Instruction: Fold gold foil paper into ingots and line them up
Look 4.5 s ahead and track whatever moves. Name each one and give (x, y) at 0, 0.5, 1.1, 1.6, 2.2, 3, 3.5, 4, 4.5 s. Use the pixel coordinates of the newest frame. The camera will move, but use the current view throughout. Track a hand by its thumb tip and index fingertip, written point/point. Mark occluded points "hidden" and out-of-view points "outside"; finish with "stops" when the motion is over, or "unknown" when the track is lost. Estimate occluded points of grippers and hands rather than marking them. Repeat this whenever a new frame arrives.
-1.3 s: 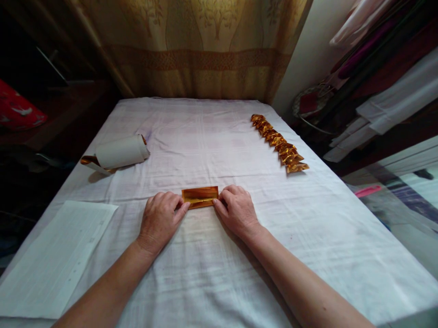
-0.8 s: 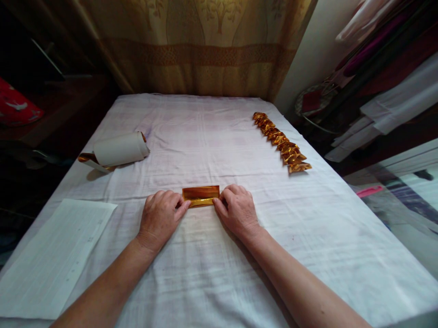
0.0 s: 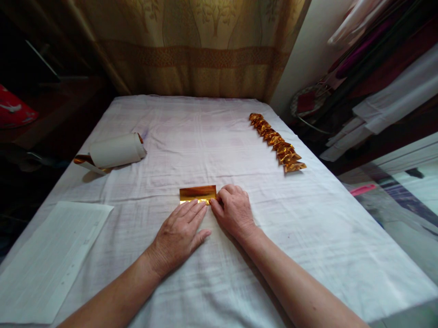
left hand: (208, 231)/(208, 208) (207, 230)/(207, 208) (209, 229)/(209, 207) (195, 231)/(196, 208) (186, 232)/(185, 209) (188, 211)/(187, 206) (186, 207)/(187, 203) (186, 206)/(187, 203) (202, 220)/(205, 204)
right hand: (213, 198)/(218, 203) (212, 199)/(213, 200) (216, 200)/(214, 199) (215, 199)/(213, 199) (193, 222)/(187, 205) (218, 210)/(212, 197) (218, 201)/(215, 194) (217, 203)/(215, 199) (218, 199)/(218, 201)

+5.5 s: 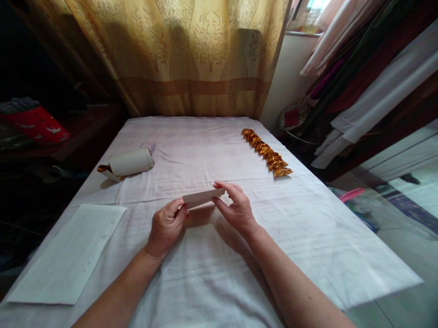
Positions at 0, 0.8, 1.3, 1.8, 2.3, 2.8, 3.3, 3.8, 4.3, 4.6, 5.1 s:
gold foil paper sheet: (203, 198) (199, 210) (198, 205) stops
left hand: (186, 206)/(189, 204) (186, 223)/(190, 219) (190, 217)/(185, 223) (190, 214)/(183, 222) (189, 214)/(183, 217) (190, 214)/(190, 214) (191, 216)/(190, 214) (192, 214)/(186, 215) (185, 218)/(182, 207) (187, 219)/(185, 209) (186, 219)/(185, 213)
right hand: (216, 197)/(214, 183) (215, 214)/(210, 214) (214, 207)/(215, 211) (212, 204)/(216, 209) (213, 204)/(216, 206) (206, 208)/(212, 206) (215, 205)/(216, 206) (215, 205)/(216, 206) (217, 204)/(214, 196) (217, 203)/(215, 195) (214, 210)/(211, 196)

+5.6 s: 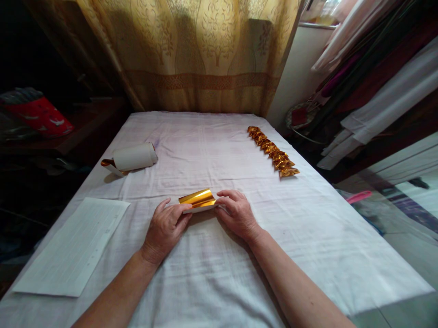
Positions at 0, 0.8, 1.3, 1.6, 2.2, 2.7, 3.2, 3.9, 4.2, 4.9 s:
gold foil paper sheet: (198, 201) (196, 205) (201, 210) (200, 214) (199, 215) (201, 215) (200, 212) stops
left hand: (189, 214)/(191, 209) (180, 209)/(173, 191) (182, 211)/(185, 209) (178, 210)/(184, 204) (176, 217)/(187, 206) (193, 238)/(197, 215) (195, 229)/(196, 220) (191, 213)/(190, 213) (196, 221)/(197, 214) (201, 231)/(203, 216)
right hand: (218, 206)/(215, 204) (217, 204)/(216, 199) (219, 201)/(223, 198) (223, 198)/(220, 197) (222, 214)/(209, 204) (221, 216)/(208, 207) (213, 221)/(207, 212) (211, 206)/(210, 209) stops

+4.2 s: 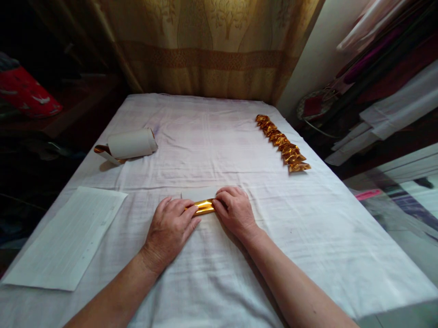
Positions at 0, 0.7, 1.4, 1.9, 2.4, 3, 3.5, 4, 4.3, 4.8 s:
left hand: (198, 217)/(198, 209) (203, 227)/(205, 211) (202, 229)/(205, 211) (203, 227)/(204, 210) (203, 229)/(207, 212) (192, 235)/(196, 216) (181, 238)/(186, 218) (188, 235)/(190, 213) (186, 234)/(188, 215) (192, 225)/(197, 206)
right hand: (214, 200)/(215, 203) (214, 200)/(215, 204) (216, 200)/(214, 199) (208, 205)/(215, 204) (219, 206)/(212, 203) (218, 205)/(212, 203) (218, 204)/(212, 203) (196, 233)/(191, 207) (206, 233)/(204, 205) (213, 209)/(214, 190)

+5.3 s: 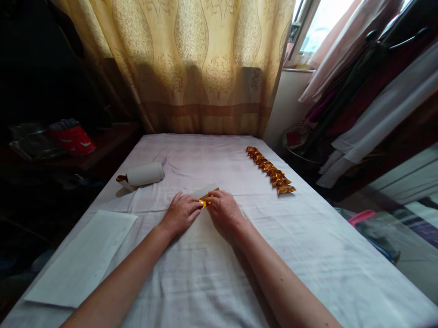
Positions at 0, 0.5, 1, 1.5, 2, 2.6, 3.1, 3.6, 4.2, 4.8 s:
right hand: (209, 203)/(204, 201) (203, 205)/(199, 202) (206, 203)/(205, 207) (207, 203)/(207, 206) (205, 204)/(205, 207) (210, 206)/(206, 207) (211, 206)/(206, 207) (212, 206)/(206, 207) (212, 205)/(206, 207) (220, 204)/(209, 199)

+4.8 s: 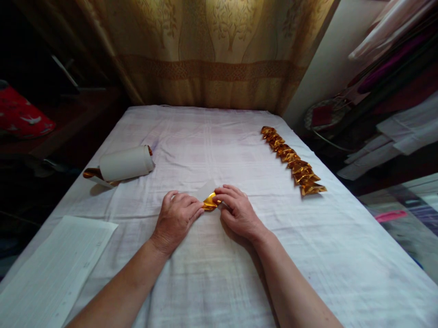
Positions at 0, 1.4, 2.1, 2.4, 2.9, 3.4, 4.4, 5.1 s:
gold foil paper sheet: (207, 199) (205, 206) (203, 204) (202, 202) (203, 201) (203, 202) (205, 210) (203, 211)
left hand: (202, 209)/(203, 207) (204, 214)/(204, 213) (207, 219)/(212, 214) (207, 221)/(211, 217) (208, 221)/(214, 215) (209, 223)/(214, 216) (195, 213)/(200, 214) (196, 217)/(198, 206)
right hand: (226, 209)/(212, 202) (215, 211)/(215, 213) (214, 206)/(217, 210) (213, 206)/(218, 210) (212, 206)/(217, 209) (216, 203)/(214, 205) (213, 207)/(211, 209) (207, 214)/(210, 209)

